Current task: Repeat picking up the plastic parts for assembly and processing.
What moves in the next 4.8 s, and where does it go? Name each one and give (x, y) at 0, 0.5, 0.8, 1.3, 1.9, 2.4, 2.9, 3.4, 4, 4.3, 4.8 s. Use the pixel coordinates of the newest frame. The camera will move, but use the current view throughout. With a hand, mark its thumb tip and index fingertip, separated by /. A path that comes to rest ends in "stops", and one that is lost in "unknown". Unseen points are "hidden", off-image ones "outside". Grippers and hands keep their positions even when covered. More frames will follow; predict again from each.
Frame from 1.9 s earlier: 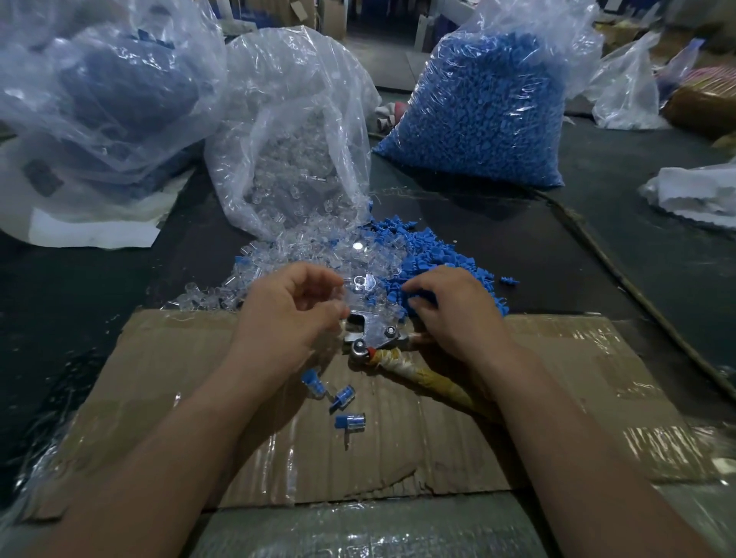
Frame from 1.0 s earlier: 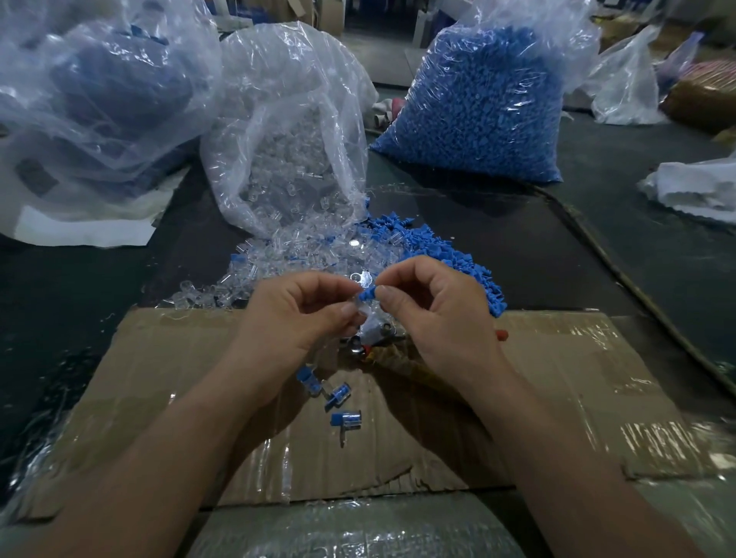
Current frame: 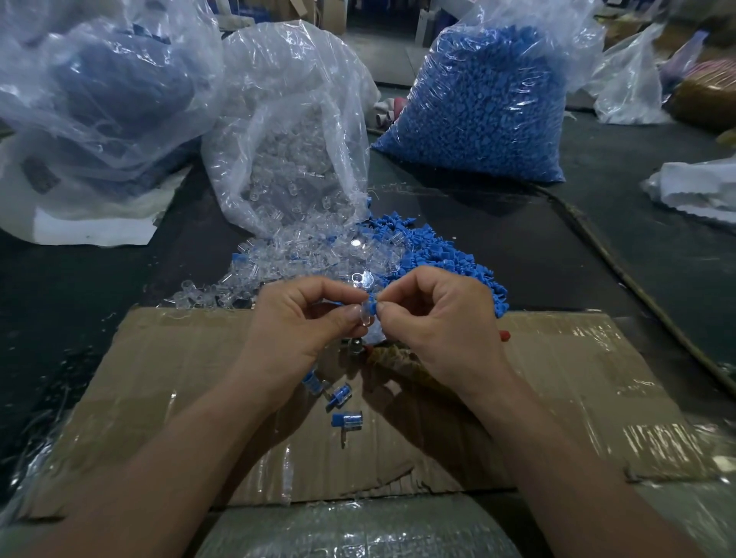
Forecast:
pliers with yellow taped handle: (397, 359) (397, 359) (397, 359) (397, 359) (397, 359) (397, 359) (399, 359) (403, 332) (397, 310) stops
small blue plastic plug: (371, 305) (364, 304) (361, 308) (365, 308) (363, 313) (363, 312) (346, 293) (338, 286) (337, 280) (339, 283) (335, 289)
small clear plastic housing: (363, 309) (357, 307) (355, 310) (359, 313) (359, 317) (359, 316) (344, 301) (340, 296) (341, 289) (343, 291) (340, 296)
left hand: (363, 314)/(369, 301) (355, 312)/(362, 301) (357, 312)/(366, 305) (356, 317)/(368, 308) (361, 327)/(361, 316) (361, 322)/(362, 316) (343, 304)/(344, 298) (334, 299)/(333, 288) (338, 292)/(336, 285) (339, 294)/(337, 287) (339, 293)/(341, 291)
right hand: (365, 308)/(373, 308) (361, 310)/(350, 286) (361, 313)/(352, 275) (358, 321)/(351, 290) (362, 319)/(350, 287) (356, 325)/(349, 287) (401, 406)/(400, 330) (411, 339)/(415, 334) (388, 329)/(395, 306) (387, 331)/(396, 314) (380, 332)/(396, 326)

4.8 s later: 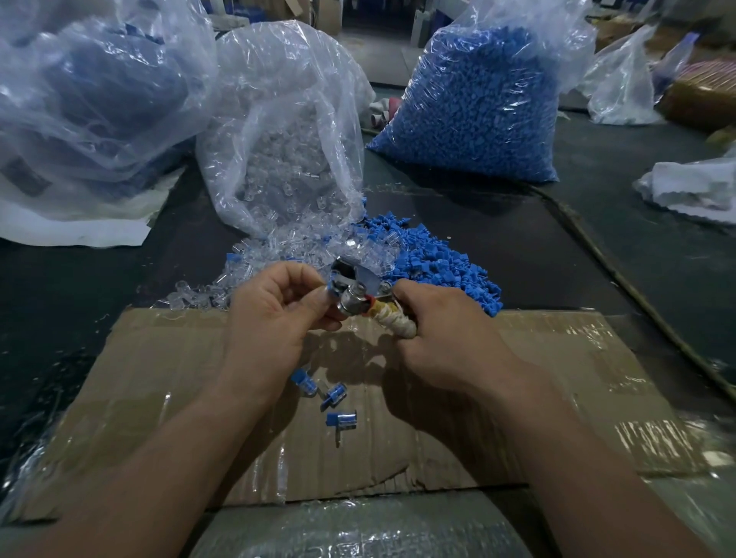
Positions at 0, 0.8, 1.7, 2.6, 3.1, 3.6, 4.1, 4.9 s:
pliers with yellow taped handle: (390, 314) (422, 287) (381, 358) (384, 368) stops
small blue plastic plug: (330, 289) (355, 341) (376, 418) stops
small clear plastic housing: (335, 296) (347, 338) (368, 426) stops
left hand: (333, 292)/(335, 291) (346, 342)/(352, 334) (326, 301)/(324, 235) (332, 303)/(338, 280) (319, 298)/(310, 309) (340, 303)/(341, 290) stops
right hand: (374, 331)/(390, 325) (425, 314)/(428, 297) (358, 397)/(377, 333) (410, 278)/(418, 299) (422, 285)/(422, 290) (421, 314)/(411, 293) (423, 316)/(407, 305) (413, 312)/(404, 308)

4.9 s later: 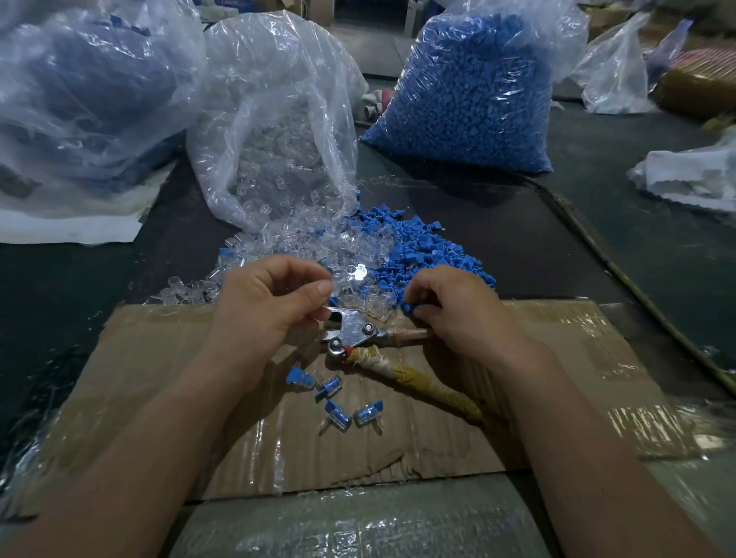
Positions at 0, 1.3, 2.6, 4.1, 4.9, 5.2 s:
small blue plastic plug: (408, 308) (361, 290) (359, 298) (345, 295) (337, 285) (335, 284)
small clear plastic housing: (333, 284) (351, 297) (353, 303) (344, 304) (337, 295) (337, 294)
left hand: (331, 293)/(335, 284) (363, 305)/(362, 291) (345, 307)/(359, 299) (341, 305)/(341, 299) (332, 294)/(333, 287) (331, 295)/(334, 287)
right hand: (409, 304)/(399, 300) (348, 296)/(362, 292) (361, 301)/(352, 277) (358, 311)/(365, 311) (378, 376)/(378, 323) (386, 385)/(368, 314)

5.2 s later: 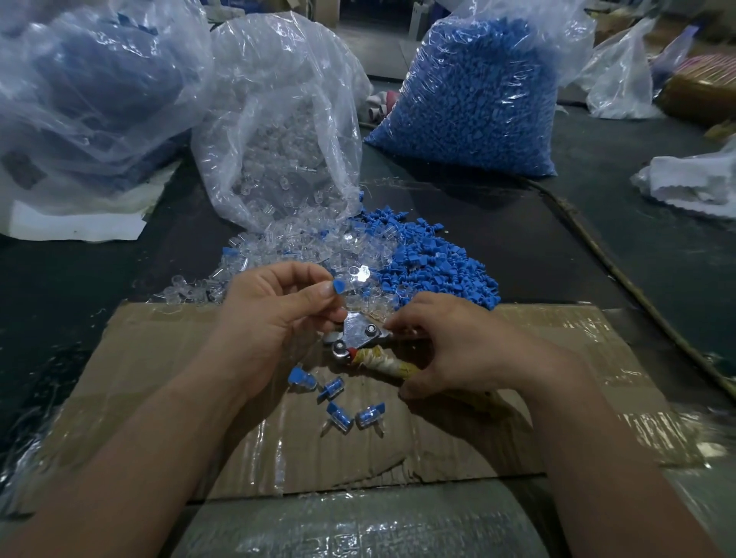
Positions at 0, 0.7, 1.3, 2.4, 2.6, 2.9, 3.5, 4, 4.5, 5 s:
pliers with yellow taped handle: (385, 360) (414, 310) (392, 301) (388, 307) (391, 305) (399, 305) (406, 322) (388, 352) stops
small blue plastic plug: (338, 285) (325, 273) (330, 272) (329, 275) (332, 275) (319, 268) (356, 402) stops
small clear plastic housing: (339, 296) (327, 285) (334, 282) (335, 283) (337, 283) (321, 279) (355, 414) stops
left hand: (334, 297)/(337, 288) (323, 282)/(325, 272) (329, 278)/(332, 272) (329, 282)/(334, 277) (330, 281)/(333, 274) (312, 272)/(316, 266) (349, 322)/(344, 329) (332, 300)/(337, 268) (340, 300)/(348, 275) (340, 303)/(335, 305)
right hand: (387, 387)/(370, 316) (411, 324)/(408, 307) (373, 317)/(380, 290) (372, 322)/(380, 310) (372, 319)/(379, 301) (385, 320)/(380, 294) (390, 344)/(398, 318) (370, 392)/(375, 325) (369, 351)/(377, 328) (363, 344)/(379, 329)

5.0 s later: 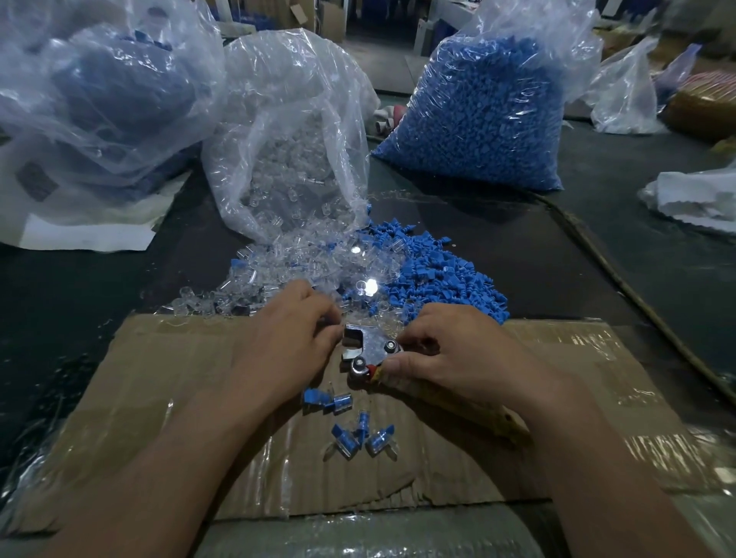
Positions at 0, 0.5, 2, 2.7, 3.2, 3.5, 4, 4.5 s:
small clear plastic housing: hidden hidden (340, 295) (351, 303) (351, 304) stops
left hand: (347, 317)/(343, 319) (345, 314)/(350, 284) (344, 302)/(352, 289) (349, 310)/(350, 300) stops
right hand: (371, 360)/(386, 344) (372, 358)/(386, 344) (422, 308)/(405, 294) (409, 300)/(403, 301) (397, 314)/(397, 320) (389, 336)/(395, 330) (387, 337)/(375, 323) (387, 336)/(360, 316)

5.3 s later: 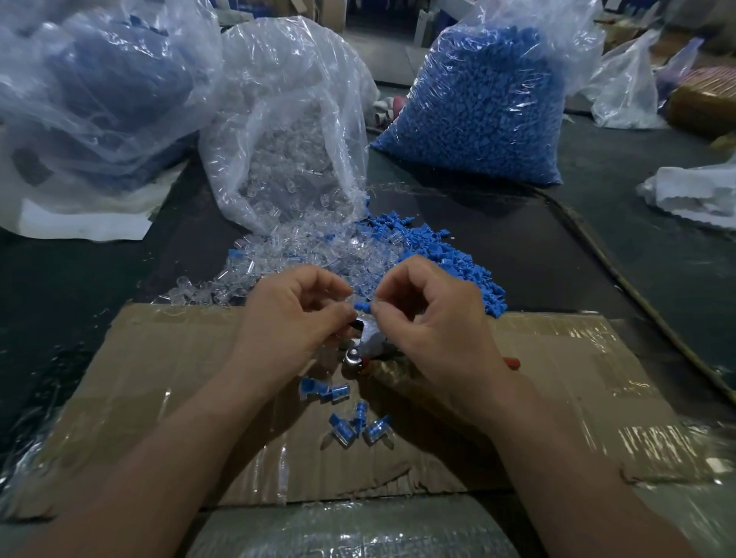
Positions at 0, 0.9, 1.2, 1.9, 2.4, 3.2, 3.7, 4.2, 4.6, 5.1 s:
pliers with yellow taped handle: (390, 373) (390, 373) (390, 373) (390, 373) (390, 372) (397, 337) (405, 297) (390, 310) stops
small blue plastic plug: (362, 306) (359, 307) (363, 306) (361, 312) (341, 290) (335, 283) (330, 278) (328, 277) stops
small clear plastic housing: (351, 303) (353, 310) (356, 311) (357, 317) (340, 300) (335, 294) (332, 289) stops
left hand: (353, 308)/(352, 295) (356, 310)/(355, 304) (352, 316)/(360, 305) (358, 322)/(358, 316) (338, 298)/(339, 291) (330, 293)/(331, 286) (327, 290)/(330, 280) (328, 286)/(331, 278) (329, 286)/(331, 279) (323, 287)/(330, 282)
right hand: (368, 307)/(372, 305) (347, 324)/(345, 296) (356, 315)/(353, 292) (351, 328)/(348, 302) (387, 394)/(393, 343) (397, 354)/(400, 334) (399, 321)/(403, 300) (377, 333)/(384, 305) (379, 330)/(385, 310) (374, 332)/(384, 316)

